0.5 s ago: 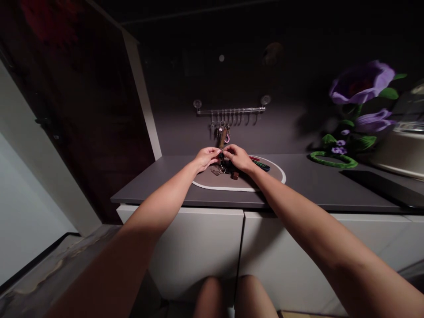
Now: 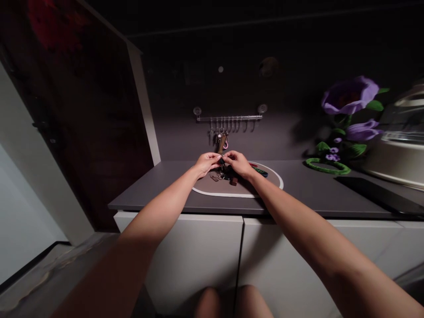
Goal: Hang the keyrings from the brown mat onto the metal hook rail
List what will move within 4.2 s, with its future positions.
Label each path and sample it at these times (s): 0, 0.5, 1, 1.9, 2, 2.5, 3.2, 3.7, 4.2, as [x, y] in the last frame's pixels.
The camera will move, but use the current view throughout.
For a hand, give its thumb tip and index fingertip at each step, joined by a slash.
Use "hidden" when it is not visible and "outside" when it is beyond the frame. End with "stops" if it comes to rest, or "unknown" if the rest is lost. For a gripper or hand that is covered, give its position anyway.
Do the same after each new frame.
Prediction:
keyring with small black key: [222, 164] [227, 158] [233, 136] [230, 137] stops
left hand: [223, 156]/[221, 157] [223, 157]/[223, 159] [221, 159]/[221, 164] [220, 158]/[220, 162] [219, 158]/[220, 162] [218, 159]/[219, 162] [217, 164]/[219, 162] [218, 168]/[220, 168] [217, 163]/[217, 165]
right hand: [223, 158]/[224, 158] [227, 152]/[229, 154] [233, 130]/[234, 132] [232, 128]/[230, 130] [232, 128]/[230, 130] [233, 131]/[232, 131] [225, 156]/[224, 156] [226, 166]/[224, 165] [226, 165]/[223, 164]

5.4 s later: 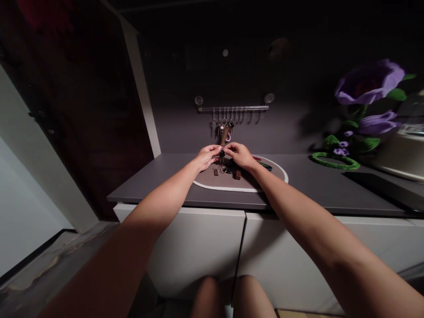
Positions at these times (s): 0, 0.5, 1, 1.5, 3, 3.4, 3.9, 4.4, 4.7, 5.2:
keyring with black-headed key: [223, 155] [226, 152] [235, 139] [238, 123] [236, 128] stops
left hand: [223, 147]/[221, 148] [223, 147]/[222, 150] [225, 154]/[223, 159] [225, 154]/[223, 159] [226, 154]/[223, 160] [227, 155]/[224, 160] [228, 156]/[225, 158] [226, 159]/[226, 159] [224, 166]/[227, 164] [225, 166]/[225, 166]
right hand: [224, 150]/[223, 151] [227, 147]/[227, 148] [235, 133]/[237, 136] [241, 117]/[240, 117] [239, 124]/[237, 124] [239, 124]/[237, 124] [239, 128]/[239, 125] [232, 152]/[230, 152] [233, 159]/[233, 161] [232, 159]/[231, 161]

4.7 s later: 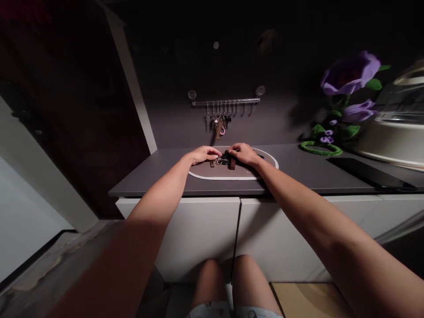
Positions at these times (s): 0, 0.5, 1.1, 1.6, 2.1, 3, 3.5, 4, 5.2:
key bunch with small metal tag: [216, 162] [216, 161] [218, 156] [219, 151] [220, 154] [226, 141] [236, 120] [235, 122] [235, 126]
left hand: [220, 158]/[222, 156] [221, 158]/[220, 158] [220, 147]/[218, 148] [217, 141]/[216, 142] [220, 144]/[219, 146] [223, 143]/[222, 143] [222, 143]/[221, 146] [222, 143]/[220, 148] [222, 149]/[221, 148]
right hand: [228, 151]/[228, 153] [227, 151]/[226, 153] [226, 150]/[225, 152] [223, 147]/[221, 143] [223, 148]/[222, 148] [229, 131]/[230, 135] [236, 110]/[237, 114] [239, 109]/[237, 111] [241, 122]/[240, 120]

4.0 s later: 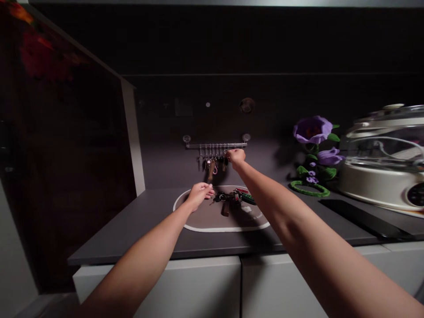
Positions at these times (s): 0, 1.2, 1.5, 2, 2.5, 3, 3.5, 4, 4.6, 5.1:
keyring with brown leather strap: [225, 205] [225, 205] [225, 205] [225, 205] [223, 204] [221, 202] [218, 199] [218, 199] [218, 198] [221, 192]
left hand: [214, 184]/[212, 190] [214, 190]/[213, 189] [215, 189]/[215, 189] [217, 193]/[220, 193] [216, 191]/[217, 193] [212, 185]/[213, 186] [207, 180]/[211, 182] [209, 178]/[211, 178] [210, 180]/[211, 180] [219, 184]/[219, 182]
right hand: [227, 151]/[226, 153] [230, 163]/[230, 161] [230, 171]/[228, 170] [226, 186]/[223, 184] [227, 188]/[223, 186] [227, 184]/[223, 180] [223, 185]/[221, 184] [217, 186]/[218, 189] [222, 182]/[222, 183] [226, 175]/[226, 177]

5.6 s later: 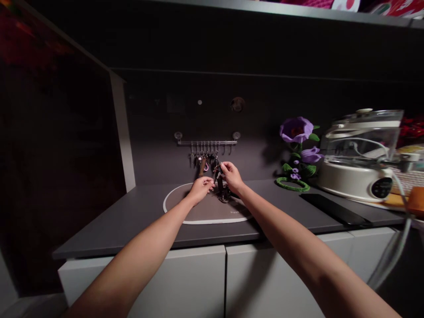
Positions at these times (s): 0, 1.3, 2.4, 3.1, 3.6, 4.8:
keyring with brown leather strap: [220, 180] [221, 163] [228, 166] stops
left hand: [213, 181]/[214, 182] [209, 182]/[211, 185] [212, 186]/[211, 185] [220, 181]/[222, 182] [221, 185]/[223, 186] [225, 183]/[226, 183]
right hand: [220, 164]/[221, 166] [221, 148]/[221, 154] unknown

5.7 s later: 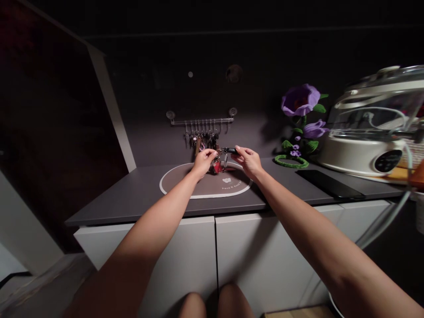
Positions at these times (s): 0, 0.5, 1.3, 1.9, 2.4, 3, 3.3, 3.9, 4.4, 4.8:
keyring with red tag and green strap: [221, 160] [216, 161] [220, 167] [220, 160] [224, 141] [220, 139] [220, 139] [220, 141] stops
left hand: [217, 152]/[217, 153] [211, 146]/[212, 148] [219, 151]/[218, 152] [212, 148]/[215, 153] [210, 153]/[213, 160] [210, 154]/[213, 160] [210, 154]/[212, 160] [211, 154]/[213, 161] [216, 160]/[218, 162] [222, 169]/[223, 169]
right hand: [237, 147]/[237, 150] [227, 154]/[225, 159] [222, 155]/[222, 156] [224, 145]/[226, 149] [226, 126]/[229, 132] [225, 125]/[225, 130] [225, 125]/[225, 129] [226, 130]/[225, 132] [226, 143]/[225, 144] [229, 166]/[228, 166]

